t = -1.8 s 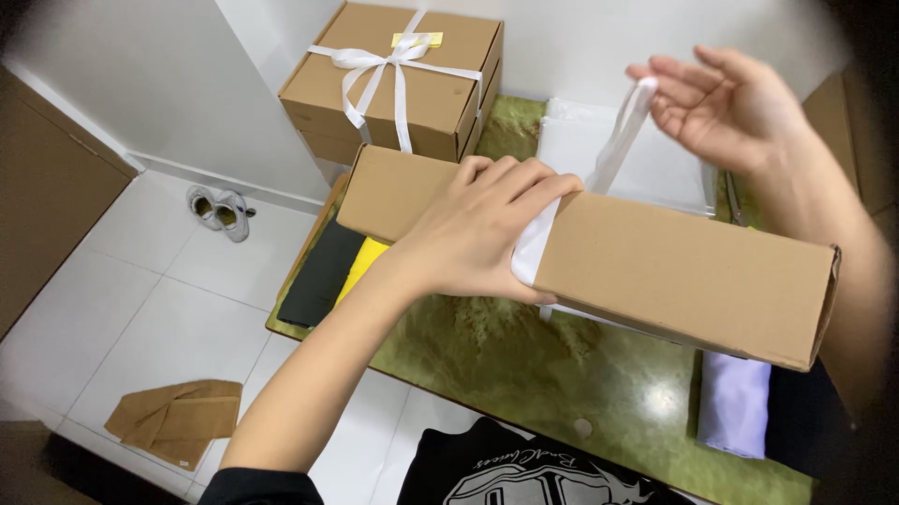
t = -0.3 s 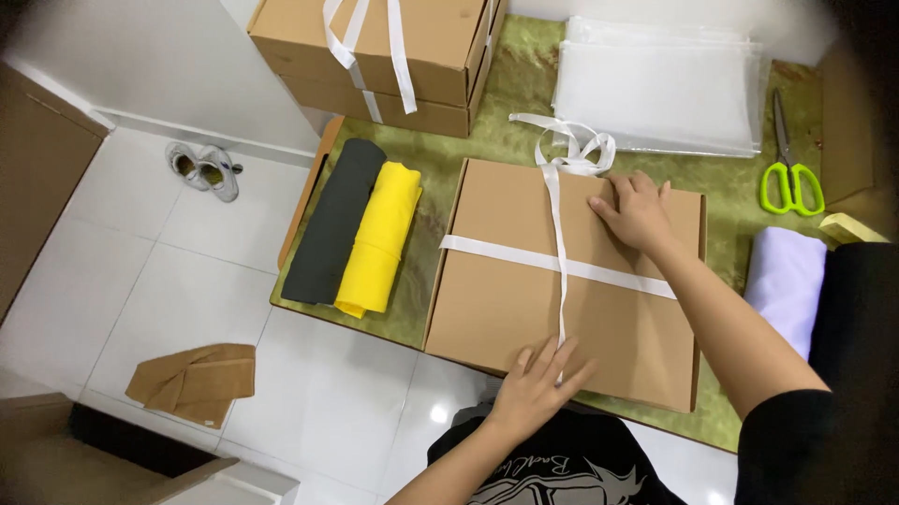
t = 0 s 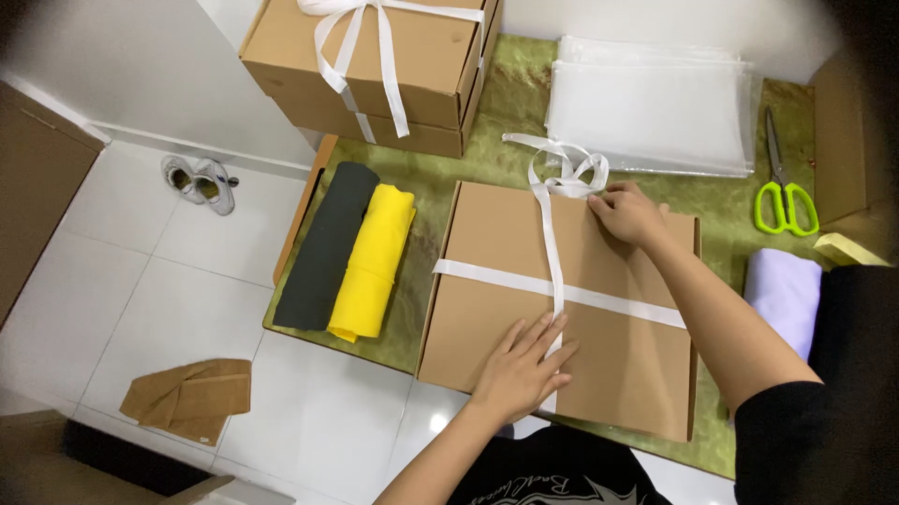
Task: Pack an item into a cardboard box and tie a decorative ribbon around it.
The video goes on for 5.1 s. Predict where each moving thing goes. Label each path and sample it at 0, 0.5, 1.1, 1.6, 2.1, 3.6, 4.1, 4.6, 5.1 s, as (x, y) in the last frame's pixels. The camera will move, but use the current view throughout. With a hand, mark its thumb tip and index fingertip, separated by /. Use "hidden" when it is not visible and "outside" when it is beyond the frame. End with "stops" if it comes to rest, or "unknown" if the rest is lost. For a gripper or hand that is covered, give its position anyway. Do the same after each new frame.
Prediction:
long white ribbon: (558, 290) (556, 290) (558, 302) (577, 321) (566, 297) (575, 332) (603, 370) (588, 329) (582, 327)
left hand: (570, 374)/(574, 342) (558, 352)/(572, 320) (556, 354)/(572, 324) (550, 351)/(554, 326) (541, 352)/(524, 308) (563, 396)/(552, 379) (544, 251)/(573, 214) (527, 352)/(507, 335) (534, 394)/(513, 380)
right hand: (591, 193)/(599, 206) (595, 142)/(584, 161) (841, 57)/(758, 74) outside outside (576, 444)/(569, 442) (587, 468)/(598, 496) (569, 479)/(567, 468) (553, 500)/(549, 477)

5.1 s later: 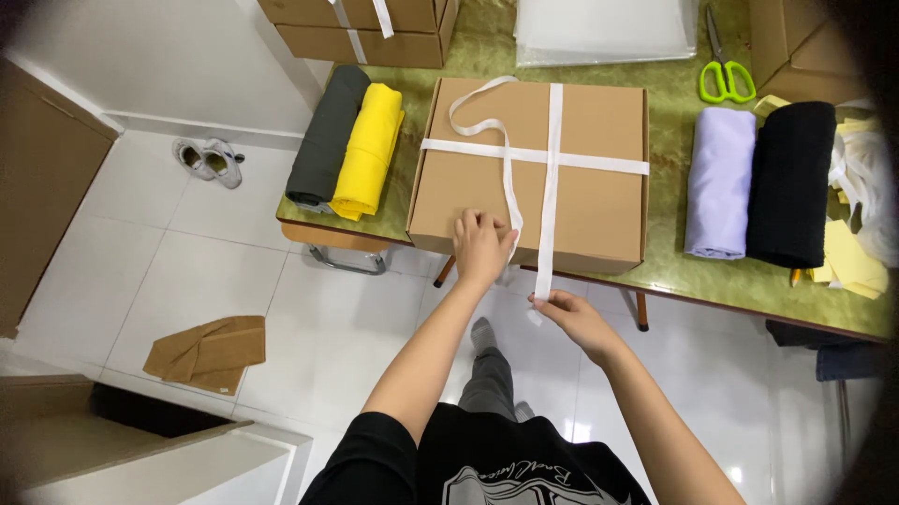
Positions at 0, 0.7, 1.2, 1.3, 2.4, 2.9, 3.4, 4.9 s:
green-handled scissors: (722, 62) (722, 62) (722, 62) (722, 62) (722, 62) (722, 62) (715, 63) (623, 126)
left hand: (515, 236)/(497, 228) (553, 254)/(543, 252) (546, 218)/(558, 203) (543, 194)/(551, 177) (434, 47)/(441, 44) (422, 112)/(425, 113) (559, 130)/(556, 118) (577, 87)/(568, 102)
right hand: (533, 299)/(531, 295) (518, 292)/(537, 263) (517, 256)/(543, 228) (522, 226)/(523, 212) (648, 109)/(651, 101) (656, 134)/(660, 120) (715, 96)/(726, 86) (658, 143)/(594, 175)

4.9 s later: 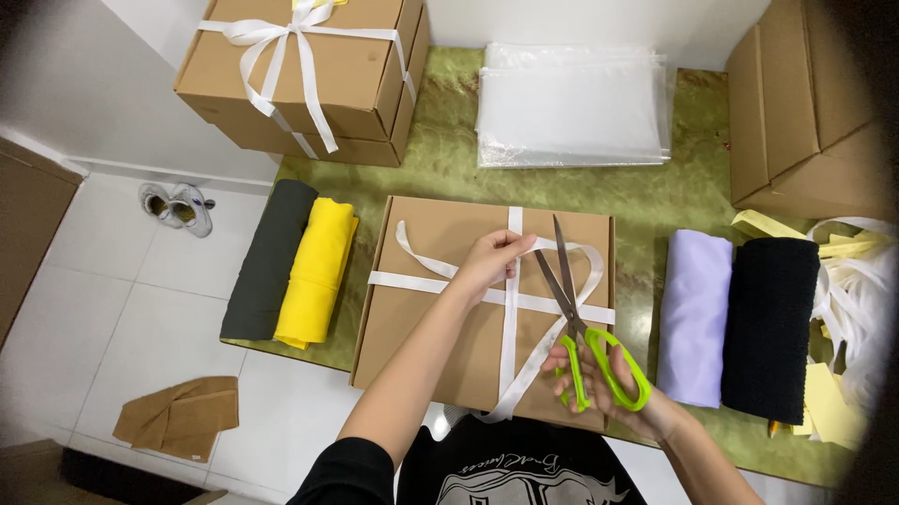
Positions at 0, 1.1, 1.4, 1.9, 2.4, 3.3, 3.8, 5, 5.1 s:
green-handled scissors: (577, 327) (579, 263) (585, 252) (580, 245) (556, 231) (527, 234) (522, 248) (555, 234) (555, 230)
left hand: (535, 237)/(526, 249) (495, 280)/(492, 282) (471, 299)/(467, 292) (465, 294)/(459, 286) (457, 290)/(452, 280) (506, 385)/(514, 349) (522, 394)/(518, 387) (517, 204)/(520, 219) (519, 203)/(521, 214)
right hand: (617, 347)/(550, 353) (639, 265)/(564, 302) (652, 257)/(570, 293) (650, 252)/(564, 287) (612, 216)/(544, 267) (572, 213)/(520, 264) (570, 226)/(514, 273) (612, 221)/(546, 271) (616, 216)/(547, 266)

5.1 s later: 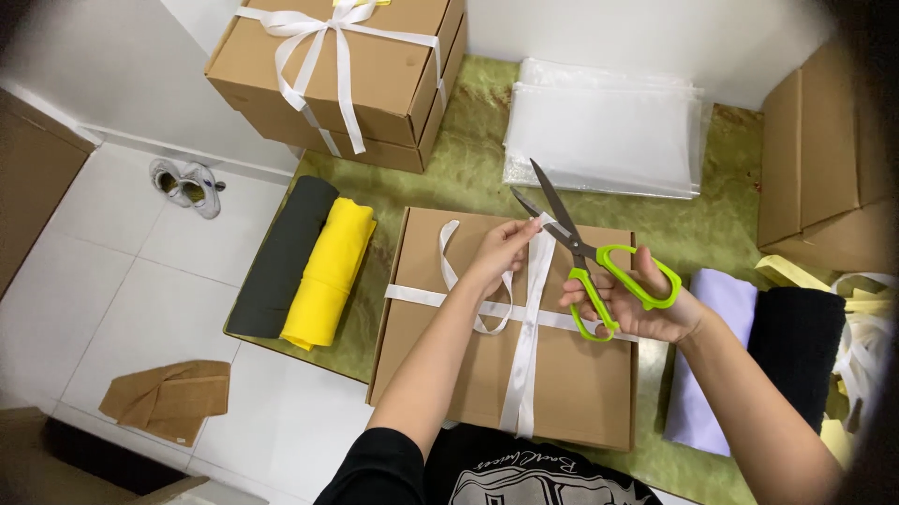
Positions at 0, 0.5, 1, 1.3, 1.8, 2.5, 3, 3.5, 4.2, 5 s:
green-handled scissors: (582, 251) (579, 241) (582, 239) (585, 240) (602, 251) (598, 259) (609, 274) (613, 285) (612, 285) (686, 245)
left hand: (543, 219)/(542, 229) (546, 229)/(543, 237) (546, 231)/(545, 234) (550, 225)/(548, 230) (550, 219)/(551, 223) (552, 226)/(547, 229) (533, 226)/(526, 235) (532, 235)/(527, 240) (530, 246)/(523, 251) (536, 265)/(534, 266)
right hand: (646, 244)/(567, 286) (650, 228)/(568, 281) (656, 220)/(584, 280) (669, 225)/(578, 278) (690, 242)/(591, 293) (687, 255)/(585, 300) (693, 278)/(620, 330) (665, 282)/(639, 332) (678, 277)/(652, 328) (681, 255)/(663, 273)

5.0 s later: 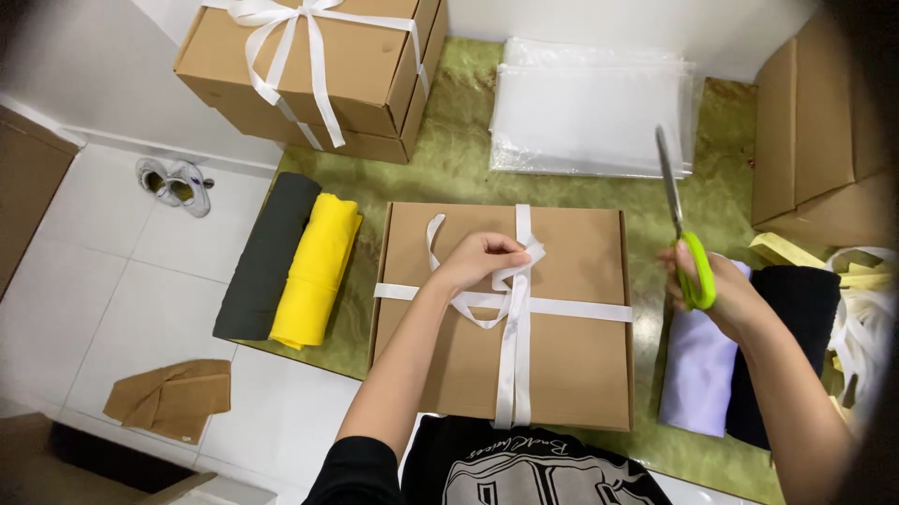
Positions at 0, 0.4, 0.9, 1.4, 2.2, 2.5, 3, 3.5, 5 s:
flat brown cardboard box: (503, 313) (503, 313) (503, 313) (503, 313) (503, 313) (503, 313) (503, 313) (503, 313) (488, 299)
long white ribbon: (518, 304) (520, 301) (529, 300) (527, 304) (525, 301) (515, 298) (505, 302) (501, 304) (494, 289)
green-handled scissors: (681, 233) (676, 229) (659, 215) stops
short white ribbon piece: (480, 314) (470, 312) (477, 310) (479, 315) outside (783, 337) (760, 335) stops
left hand: (527, 260)/(525, 261) (541, 238)/(537, 229) (552, 231)/(547, 223) (562, 225)/(554, 225) (535, 217)/(545, 224) (508, 216)/(512, 207) (501, 339)/(479, 313) (508, 347)/(491, 345) (495, 357)/(483, 355)
right hand: (676, 243)/(658, 262) (643, 245)/(664, 261) (628, 228)/(653, 235) (612, 240)/(604, 238) outside (842, 336)/(846, 327) (526, 306)/(524, 305) (507, 326)/(503, 314) (533, 315)/(541, 301)

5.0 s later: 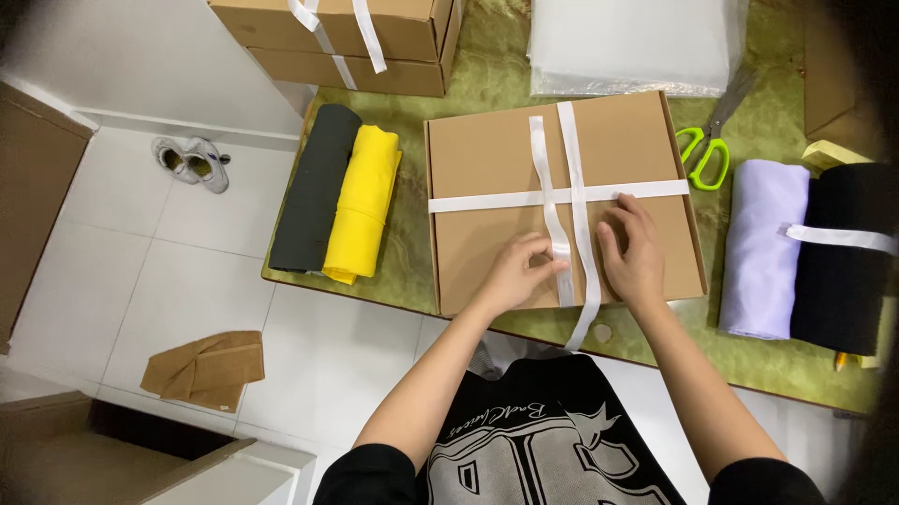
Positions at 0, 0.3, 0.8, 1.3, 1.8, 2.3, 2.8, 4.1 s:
flat brown cardboard box: (559, 205) (556, 195) (548, 165) (548, 165) (548, 165) (548, 165) (550, 224) (561, 202)
long white ribbon: (563, 196) (558, 188) (556, 168) (554, 177) (551, 174) (553, 201) (554, 221) (555, 222)
left hand: (567, 266)/(553, 267) (561, 247)/(548, 249) (556, 197)/(550, 197) (545, 188)/(539, 178) (532, 183)/(533, 172) (537, 207)/(520, 178) (547, 226)/(538, 226) (547, 139)/(542, 140)
right hand: (600, 225)/(607, 211) (589, 223)/(594, 212) (559, 178)/(559, 201) (537, 118)/(541, 114) (528, 112)/(537, 105) (544, 124)/(545, 123) (600, 116)/(606, 120) (594, 127)/(602, 116)

